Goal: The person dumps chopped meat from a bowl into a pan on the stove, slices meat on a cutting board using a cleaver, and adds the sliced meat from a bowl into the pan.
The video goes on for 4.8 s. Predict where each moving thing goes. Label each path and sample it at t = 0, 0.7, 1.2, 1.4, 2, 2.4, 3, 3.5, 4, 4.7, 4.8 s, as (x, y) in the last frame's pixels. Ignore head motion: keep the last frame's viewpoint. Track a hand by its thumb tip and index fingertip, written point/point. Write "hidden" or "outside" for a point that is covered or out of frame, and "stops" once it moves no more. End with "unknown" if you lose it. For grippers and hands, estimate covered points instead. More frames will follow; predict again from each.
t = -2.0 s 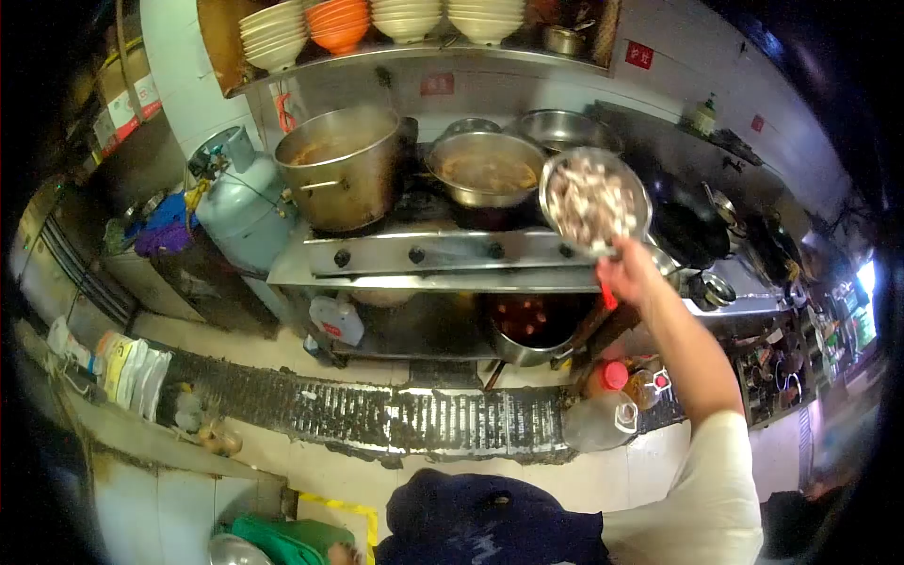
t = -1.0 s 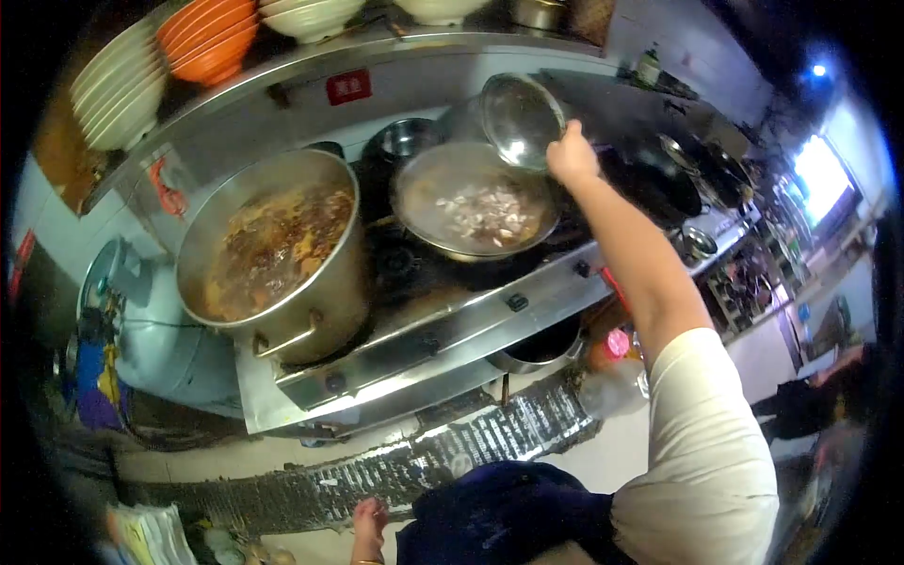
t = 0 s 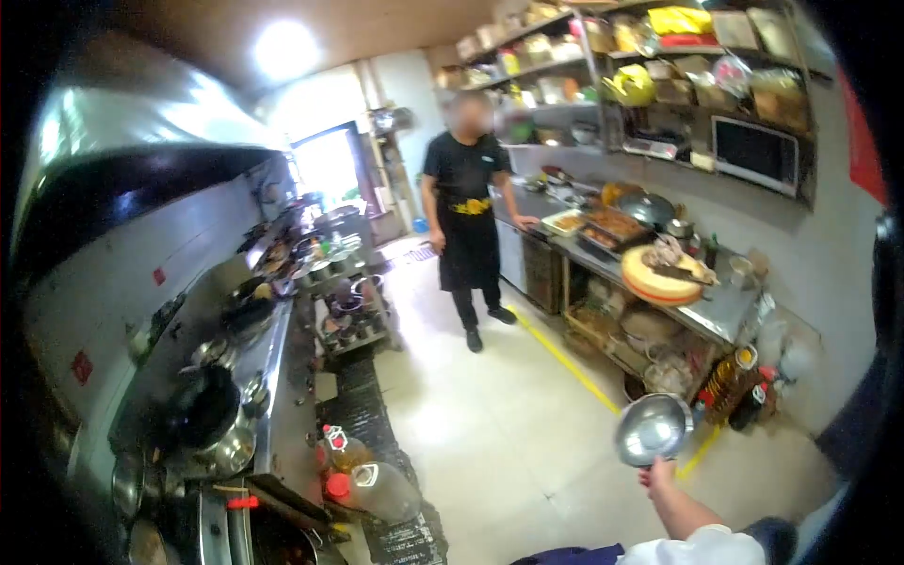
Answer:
small steel bowl: (653, 429) (717, 365) (735, 320) (729, 297) stops
small chunk of cooked meat: hidden hidden (649, 260) (649, 260) (650, 259) (629, 242) (644, 233) (664, 275) stops
dark brown piece of meat: hidden hidden hidden hidden hidden (632, 270) (646, 265) (647, 255) stops
left hand: (385, 557)/(384, 555) (493, 450)/(497, 456) (622, 309)/(618, 309) (643, 297)/(639, 300) (652, 262)/(648, 248) (625, 235)/(638, 238) (638, 226)/(649, 233) (668, 278)/(663, 264) stops
right hand: (674, 456)/(669, 460) (717, 377)/(714, 382) (737, 326)/(735, 332) (732, 307)/(729, 313) (696, 281)/(697, 271) (692, 282)/(694, 276) (691, 281)/(689, 274) (710, 281)/(708, 278) (696, 273)/(694, 268) (687, 269)/(689, 266) (686, 268)/(688, 265)

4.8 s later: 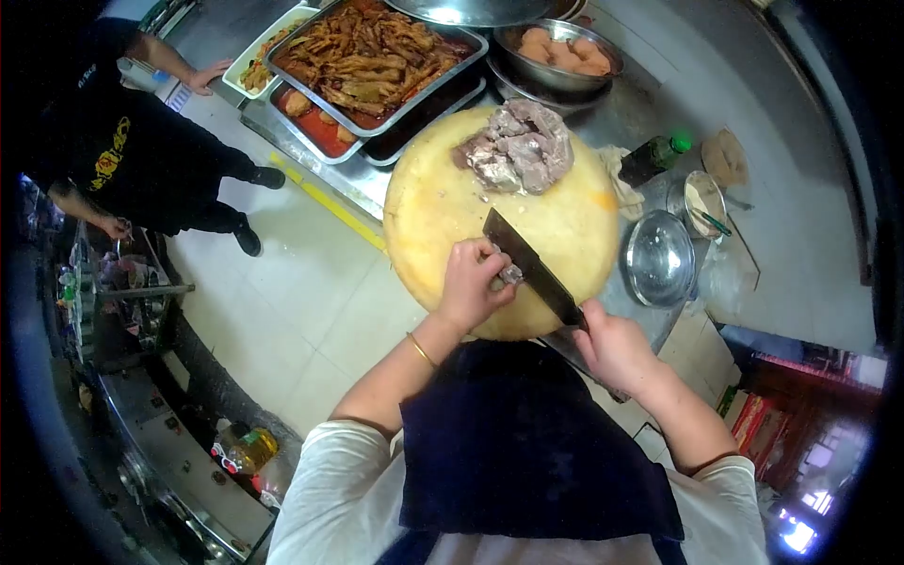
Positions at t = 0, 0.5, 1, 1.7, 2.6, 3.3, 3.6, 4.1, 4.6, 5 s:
cleaver with wooden handle: (534, 270) (517, 252) (497, 244) (554, 281) (561, 261) (510, 274) (507, 269) (451, 234) (487, 266) (450, 244)
small chunk of cooked meat: (506, 271) (509, 272) (511, 264) (484, 280) (480, 274) (494, 278) (491, 279) stops
left hand: (507, 284)/(504, 265) (507, 284)/(505, 264) (507, 286)/(506, 265) (478, 306)/(468, 286) (476, 278)/(458, 256) (484, 280)/(481, 266) (483, 280)/(483, 266) (477, 278)/(476, 270) stops
right hand: (578, 336)/(589, 316) (566, 310)/(576, 290) (542, 299)/(553, 284) (588, 338)/(595, 323) (599, 325)/(605, 311) (570, 337)/(569, 324) (564, 326)/(568, 312) (502, 283)/(511, 266) (541, 322)/(549, 303) (503, 292)/(509, 276)

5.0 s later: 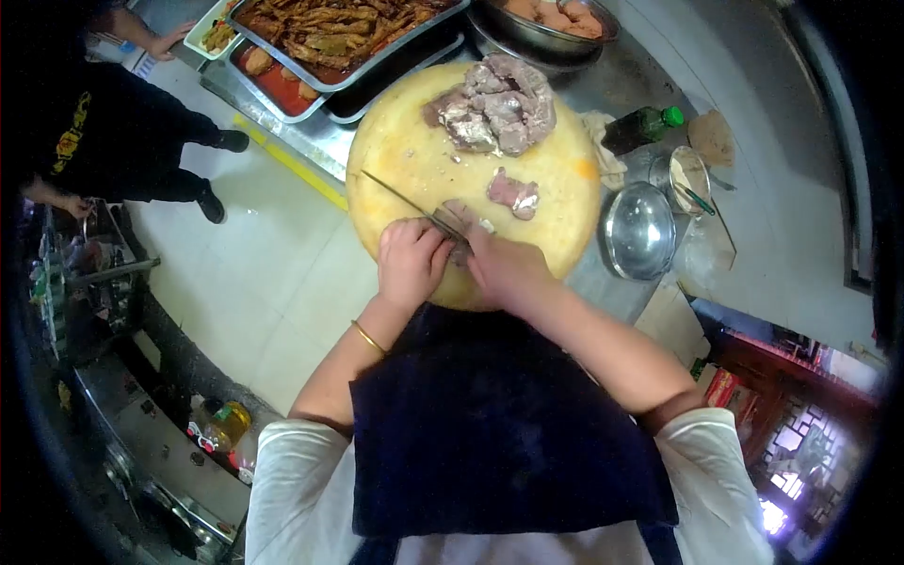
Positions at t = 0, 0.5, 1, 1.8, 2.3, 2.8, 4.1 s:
cleaver with wooden handle: (418, 208) (454, 238) (444, 223) (536, 257) (515, 246) (489, 244) (466, 254)
small chunk of cooked meat: (458, 249) (458, 247) (454, 246) (477, 231) (472, 250) (471, 250) (460, 267)
left hand: (446, 245)/(441, 237) (443, 250)/(439, 243) (444, 243)/(441, 238) (470, 246)/(475, 209) (472, 264)/(457, 234) (469, 264)/(461, 240) (448, 269)/(444, 257)
right hand: (476, 262)/(482, 244) (509, 299)/(519, 282) (492, 264)/(500, 256) (566, 326)/(572, 303) (545, 314)/(554, 301) (540, 308)/(546, 300) (518, 319)/(528, 297)

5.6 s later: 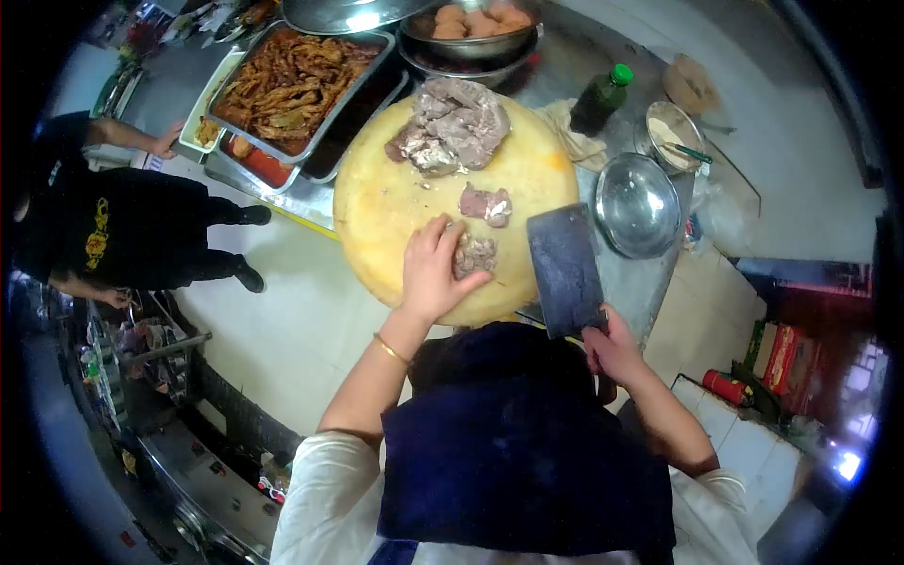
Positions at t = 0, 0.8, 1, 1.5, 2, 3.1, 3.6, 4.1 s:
cleaver with wooden handle: (566, 271) (660, 260) (693, 243) (596, 225) (586, 220) (419, 204) (540, 223) (511, 266)
cut piece of pinkish meat: (486, 205) (486, 205) (486, 205) (463, 195) (455, 237) (439, 237) (462, 247) (467, 246)
left hand: (483, 278)/(459, 229) (668, 222)/(667, 204) (656, 218)/(652, 197) (465, 207)/(445, 190) (445, 243)/(425, 223) (435, 247)/(432, 230) (454, 257)/(473, 235) (479, 265)/(466, 248)
right hand: (578, 328)/(576, 314) (661, 308)/(657, 292) (691, 301)/(690, 286) (643, 284)/(634, 256) (636, 277)/(630, 250) (461, 264)/(473, 247) (563, 302)/(572, 284) (569, 333)/(572, 307)

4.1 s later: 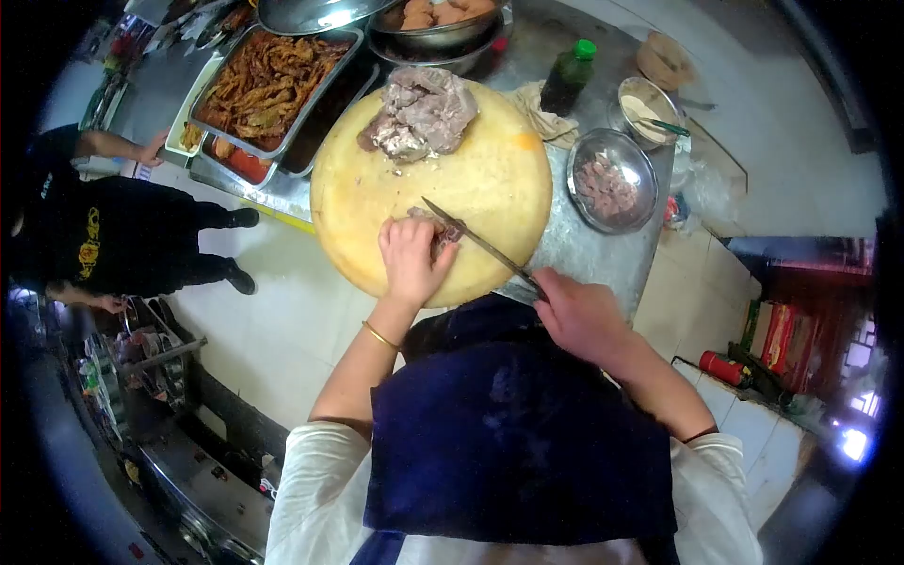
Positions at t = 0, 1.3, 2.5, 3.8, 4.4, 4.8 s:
cleaver with wooden handle: (479, 242) (532, 254) (539, 258) (510, 268) (508, 265) (518, 259)
left hand: (451, 245)/(437, 229) (495, 248)/(489, 237) (455, 250)/(454, 246) (467, 254)/(464, 252) (429, 242)/(431, 229) (449, 253)/(442, 246)
right hand: (542, 306)/(544, 280) (578, 317)/(585, 299) (581, 323)/(592, 306) (561, 329)/(571, 308) (556, 328)/(568, 309) (561, 325)/(575, 305)

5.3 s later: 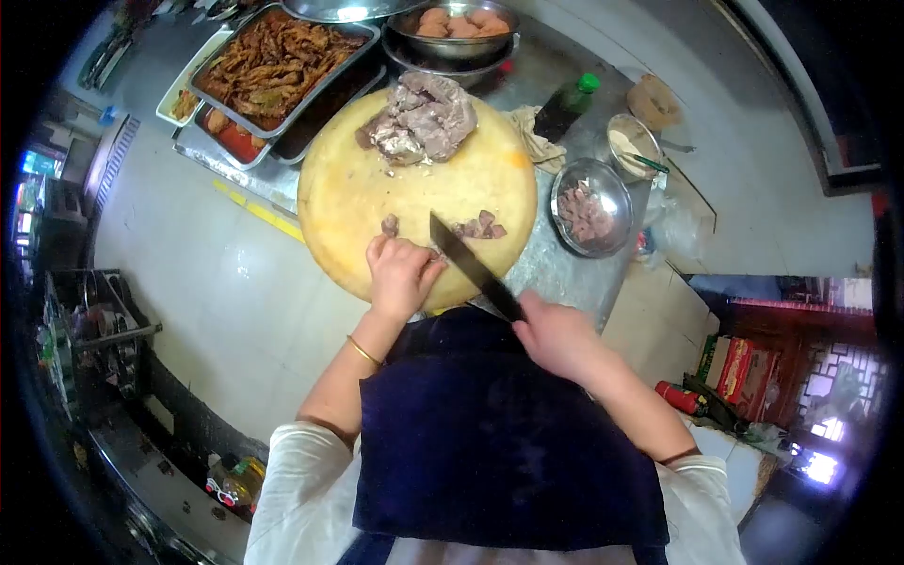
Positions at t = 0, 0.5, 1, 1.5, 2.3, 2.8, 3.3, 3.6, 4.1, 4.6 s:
cleaver with wooden handle: (475, 267) (465, 271) (460, 279) (476, 257) (458, 272) (528, 229) (481, 250) (636, 228) (535, 231) (525, 201)
fatty white piece of meat: (397, 144) (397, 144) (397, 144) (397, 144) (397, 144) (397, 144) (397, 144) (397, 144) (397, 144) (411, 182)
left hand: (438, 267)/(430, 263) (423, 263)/(419, 260) (394, 236)/(379, 227) (414, 251)/(421, 242) (426, 267)/(419, 262) (428, 275)/(405, 242) (477, 220)/(467, 201) (604, 199)/(602, 192) (425, 164)/(416, 139) (400, 193)/(400, 184)
right hand: (519, 324)/(529, 307) (519, 332)/(527, 313) (517, 326)/(527, 312) (518, 314)/(530, 300) (515, 324)/(525, 307) (552, 281)/(551, 275) (503, 294)/(500, 291) (627, 281)/(627, 278) (583, 291)/(579, 266) (558, 259)/(562, 244)

